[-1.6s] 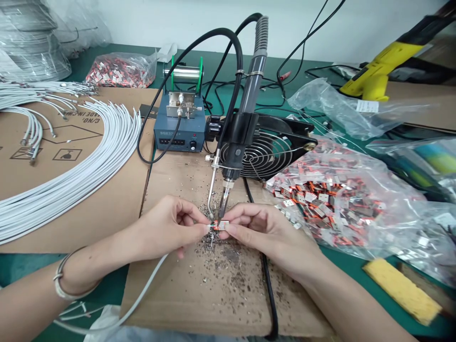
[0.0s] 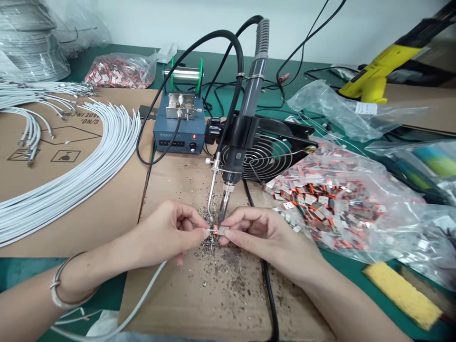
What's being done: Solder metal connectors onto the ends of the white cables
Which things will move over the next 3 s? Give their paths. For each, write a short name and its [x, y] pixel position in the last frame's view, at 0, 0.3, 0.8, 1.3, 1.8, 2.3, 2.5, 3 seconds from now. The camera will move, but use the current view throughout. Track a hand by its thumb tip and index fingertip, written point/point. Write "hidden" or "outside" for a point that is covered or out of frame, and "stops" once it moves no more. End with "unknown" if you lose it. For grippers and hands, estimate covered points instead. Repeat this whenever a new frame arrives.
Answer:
white cable: [137, 307] [135, 309] [130, 318] [133, 321] [136, 320] [132, 323] stops
metal and orange USB connector: [222, 231] [222, 230] [221, 231] [218, 240] [218, 244] [222, 233] stops
left hand: [213, 233]/[208, 238] [213, 234]/[207, 237] [209, 235]/[207, 240] [212, 240]/[206, 248] [213, 241]/[209, 248] [212, 237]/[207, 243] [208, 235]/[201, 242] [209, 236]/[204, 242]
right hand: [221, 234]/[221, 233] [220, 234]/[220, 233] [220, 235]/[218, 232] [222, 239]/[210, 240] [223, 242]/[215, 245] [219, 239]/[215, 230] stops

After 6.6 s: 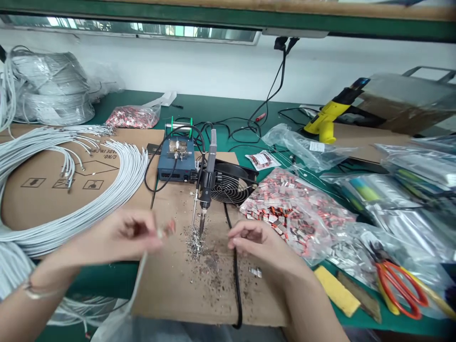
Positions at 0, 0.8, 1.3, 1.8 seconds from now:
white cable: [135, 290] [133, 219] [137, 214] [137, 214]
left hand: [158, 234]/[144, 240] [155, 136]/[147, 142] [181, 138]/[176, 136] [184, 139]/[180, 137]

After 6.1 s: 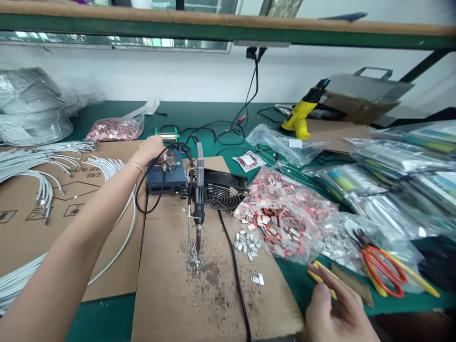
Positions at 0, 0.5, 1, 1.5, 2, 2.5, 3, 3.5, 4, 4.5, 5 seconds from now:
white cable: [118, 253] [118, 253] [98, 279] hidden outside outside [140, 339] stops
metal and orange USB connector: hidden hidden hidden [110, 167] [218, 337] [202, 273] [202, 259] stops
left hand: [169, 150]/[161, 150] [128, 119]/[128, 132] [132, 180]/[124, 182] [120, 203]/[128, 208] outside [194, 276]/[189, 281] [191, 265]/[188, 271] [190, 270]/[189, 277] stops

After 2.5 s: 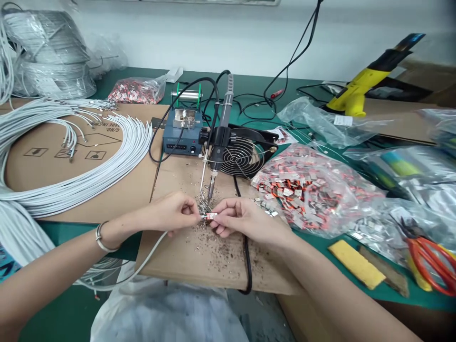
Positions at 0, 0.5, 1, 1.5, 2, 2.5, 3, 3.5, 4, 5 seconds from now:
white cable: [139, 269] [145, 258] [144, 261] [144, 262] [144, 263] [145, 263] [145, 264] [150, 271] [218, 285] hidden
metal and orange USB connector: [211, 217] [212, 206] [214, 206] [214, 205] [214, 206] [213, 205] [212, 209] [217, 218] hidden hidden
left hand: [201, 220]/[196, 225] [199, 211]/[195, 216] [198, 215]/[196, 220] [199, 214]/[196, 220] [198, 214]/[196, 220] [198, 214]/[196, 220] [198, 217]/[195, 224] [204, 226]/[196, 232] [205, 273]/[194, 265] [150, 137]/[175, 186]
right hand: [209, 218]/[211, 218] [209, 208]/[212, 208] [212, 209]/[214, 207] [212, 209]/[214, 207] [212, 208]/[214, 207] [213, 207]/[214, 207] [209, 212]/[212, 212] [216, 221]/[217, 219] [256, 226]/[237, 225] [259, 238]/[236, 226]

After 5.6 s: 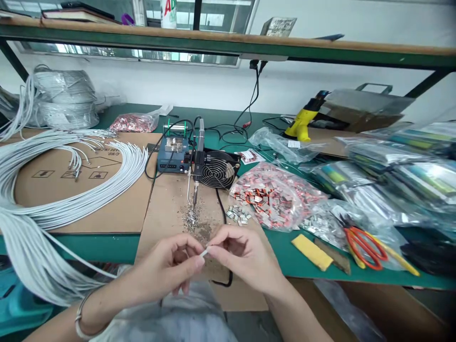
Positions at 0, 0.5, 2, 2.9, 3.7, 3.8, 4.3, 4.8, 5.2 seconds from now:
white cable: [142, 280] [132, 292] [128, 275] [138, 277] [136, 273] [137, 270] [145, 243] [150, 240] [150, 239]
metal and orange USB connector: hidden hidden hidden [249, 217] [243, 211] [230, 218] [201, 210] [197, 207] [198, 207]
left hand: [207, 257]/[201, 261] [205, 263]/[196, 275] [199, 266]/[195, 285] [172, 244]/[169, 254] [174, 235]/[171, 239] [177, 230]/[175, 236] [191, 210]/[190, 216] [192, 212]/[195, 215] [192, 211]/[196, 216]
right hand: [206, 248]/[207, 253] [202, 262]/[201, 261] [199, 264]/[201, 265] [243, 216]/[235, 212] [239, 211]/[236, 214] [228, 219]/[229, 224] [196, 211]/[198, 211] [196, 207]/[199, 209] [196, 206]/[198, 208]

